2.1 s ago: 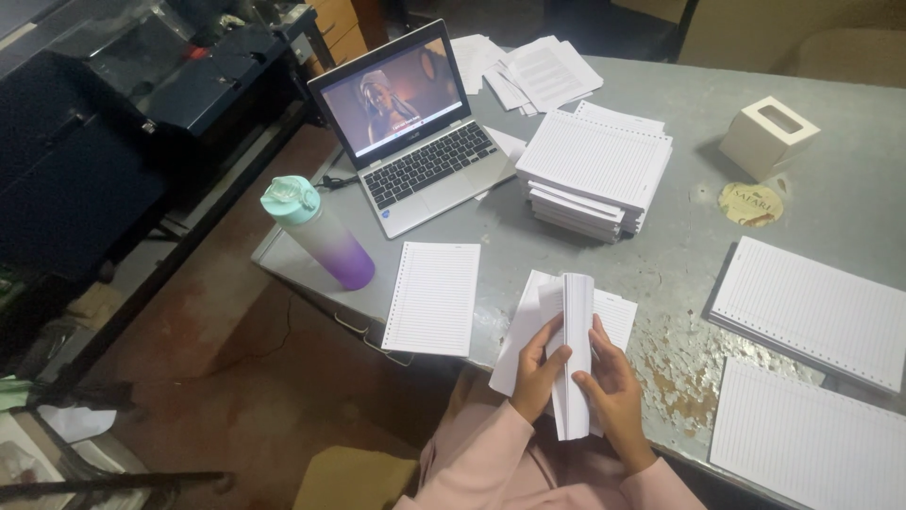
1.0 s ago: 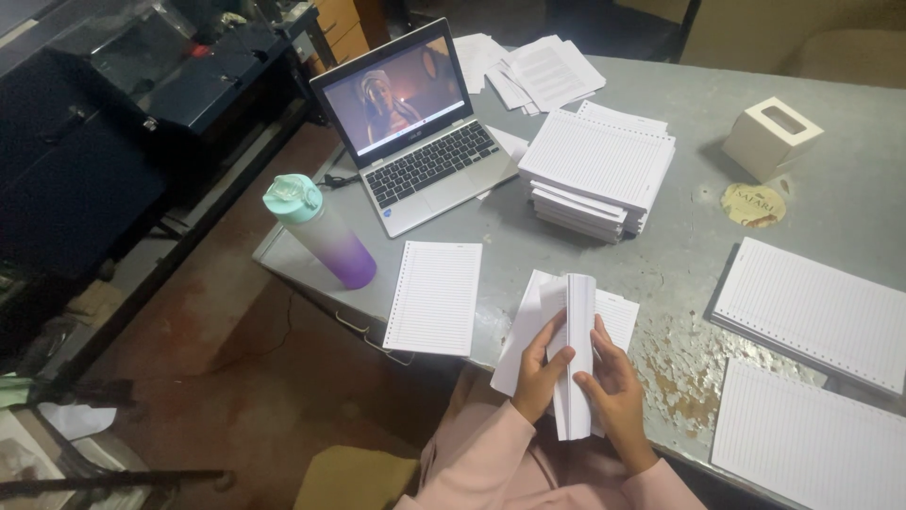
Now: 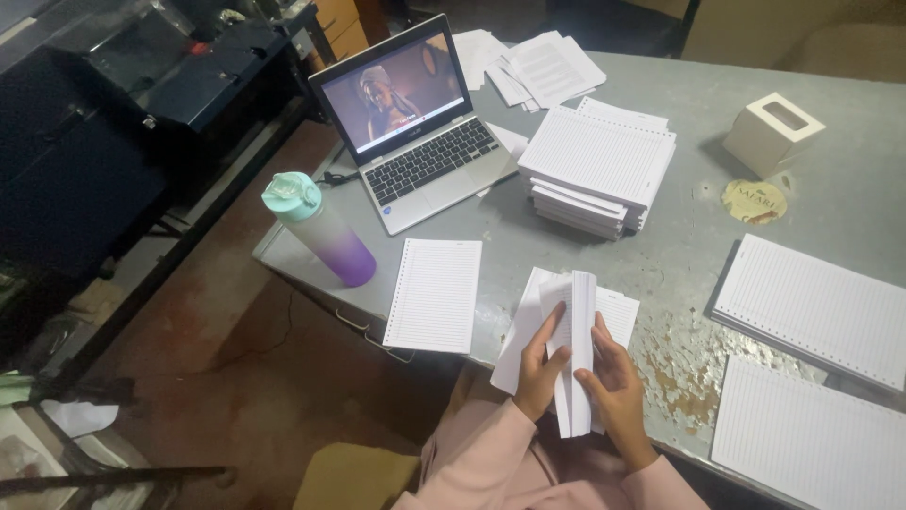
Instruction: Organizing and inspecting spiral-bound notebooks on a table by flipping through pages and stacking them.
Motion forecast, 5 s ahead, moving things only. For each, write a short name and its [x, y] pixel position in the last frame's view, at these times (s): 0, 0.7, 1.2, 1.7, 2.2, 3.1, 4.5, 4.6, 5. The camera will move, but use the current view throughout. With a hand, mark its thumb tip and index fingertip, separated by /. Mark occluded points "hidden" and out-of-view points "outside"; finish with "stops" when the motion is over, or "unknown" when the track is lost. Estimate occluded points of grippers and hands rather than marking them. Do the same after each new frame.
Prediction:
left hand: [569, 344]/[560, 305] [554, 343]/[530, 295] [568, 347]/[568, 311] [578, 346]/[570, 310] [560, 338]/[565, 309] [577, 345]/[566, 307] [574, 341]/[567, 309] [563, 341]/[542, 298] [577, 342]/[571, 311]

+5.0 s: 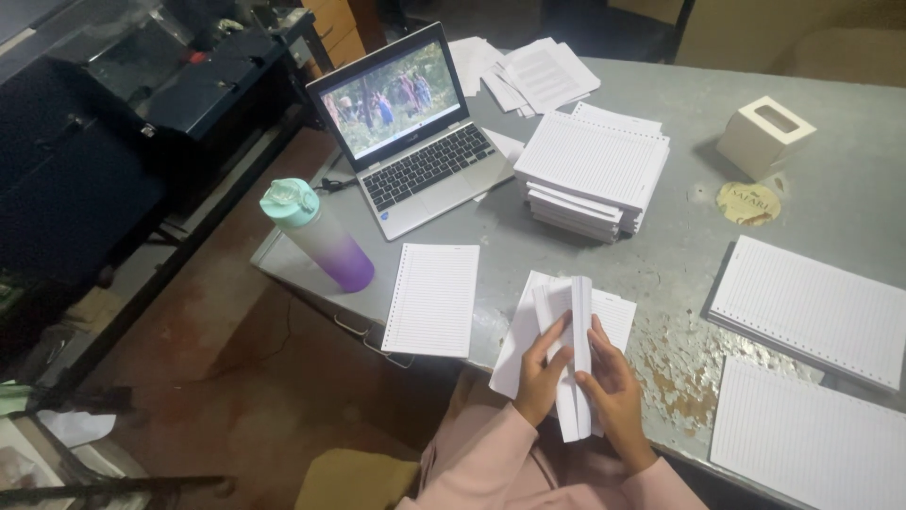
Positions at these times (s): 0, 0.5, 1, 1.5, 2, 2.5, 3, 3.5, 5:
bundle of punched lined pages: [572, 357] [572, 356] [575, 355] [597, 380] [600, 364] [583, 375] [585, 394] [577, 395] [821, 460]
left hand: [573, 345]/[567, 314] [571, 344]/[567, 314] [546, 343]/[559, 308] [529, 346]/[560, 343] [554, 379]/[556, 361] [514, 371]/[515, 352] [536, 381]/[528, 351] [524, 372]/[517, 358] [559, 398]/[571, 383]
right hand: [575, 374]/[588, 331] [588, 370]/[595, 331] [635, 371]/[610, 339] [623, 389]/[622, 371] [607, 398]/[617, 375] [637, 397]/[654, 372] [624, 390]/[636, 378] [627, 391]/[636, 384] [888, 505]/[888, 485]

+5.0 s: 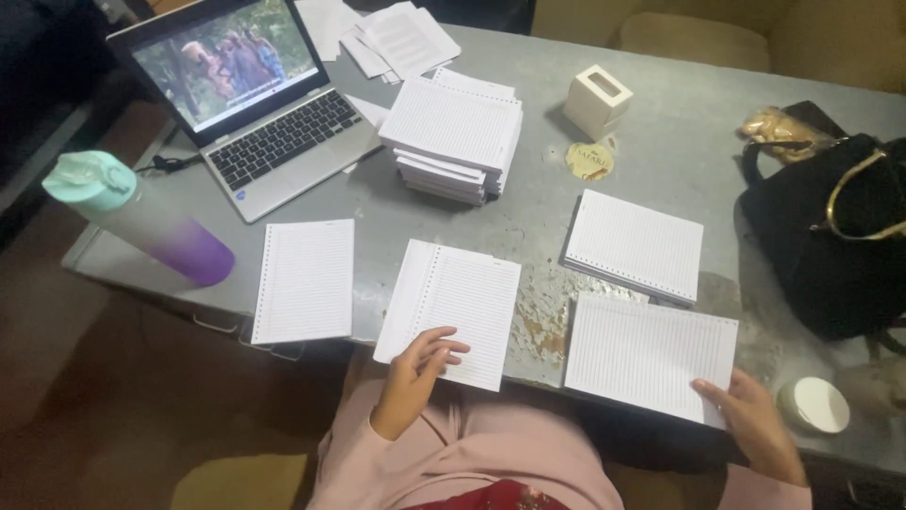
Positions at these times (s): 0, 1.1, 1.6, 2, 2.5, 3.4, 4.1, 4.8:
bundle of punched lined pages: [462, 316] [462, 316] [462, 316] [397, 325] [380, 333] [433, 316] [413, 310] [415, 309]
left hand: [445, 350]/[456, 334] [422, 306]/[435, 296] [435, 301]/[446, 293] [438, 301]/[451, 295] [441, 303]/[455, 298] [466, 312]/[464, 301] [454, 309]/[459, 295] [456, 310]/[460, 294]
right hand: [697, 383]/[697, 369] [554, 399]/[538, 405] [493, 381]/[482, 382] [499, 349]/[508, 345] [483, 347]/[490, 318] [473, 329]/[479, 294] [454, 338]/[469, 288] [459, 337]/[473, 291]

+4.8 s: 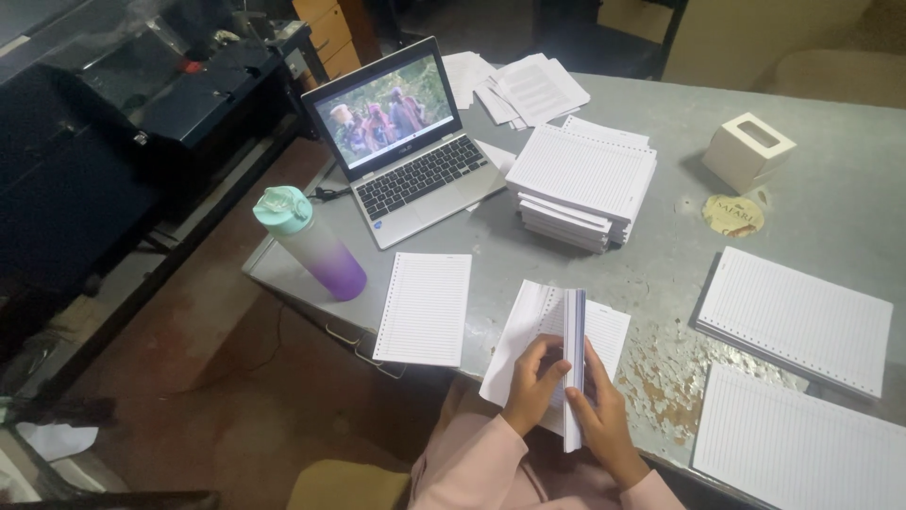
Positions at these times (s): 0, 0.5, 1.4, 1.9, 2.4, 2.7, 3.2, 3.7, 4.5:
left hand: [569, 359]/[572, 343] [569, 359]/[572, 346] [559, 353]/[552, 323] [556, 352]/[571, 336] [570, 364]/[570, 337] [571, 365]/[571, 336] [568, 360]/[568, 336] [554, 353]/[567, 344] [568, 362]/[567, 334]

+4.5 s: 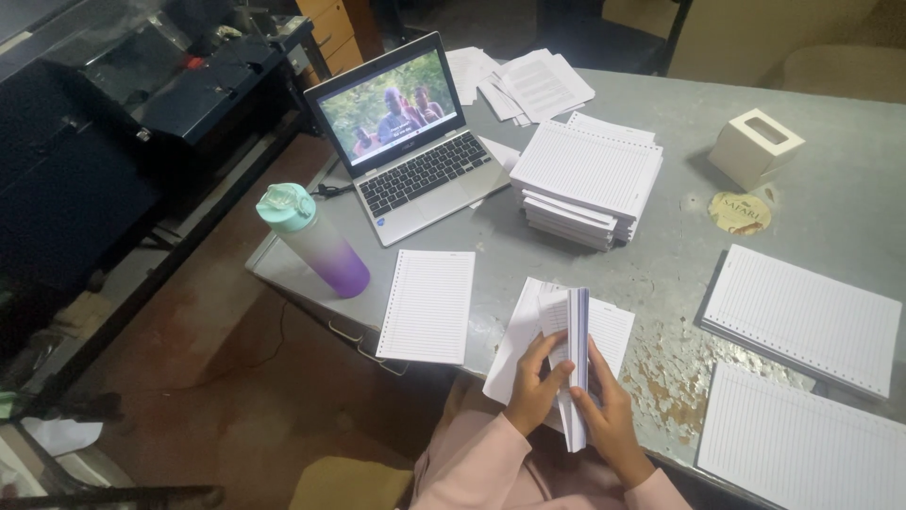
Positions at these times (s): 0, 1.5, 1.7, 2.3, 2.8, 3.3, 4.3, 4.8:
left hand: [573, 360]/[571, 332] [574, 360]/[572, 326] [574, 359]/[571, 328] [553, 353]/[558, 321] [574, 361]/[572, 328] [574, 361]/[572, 329] [556, 355]/[573, 332] [576, 364]/[569, 329]

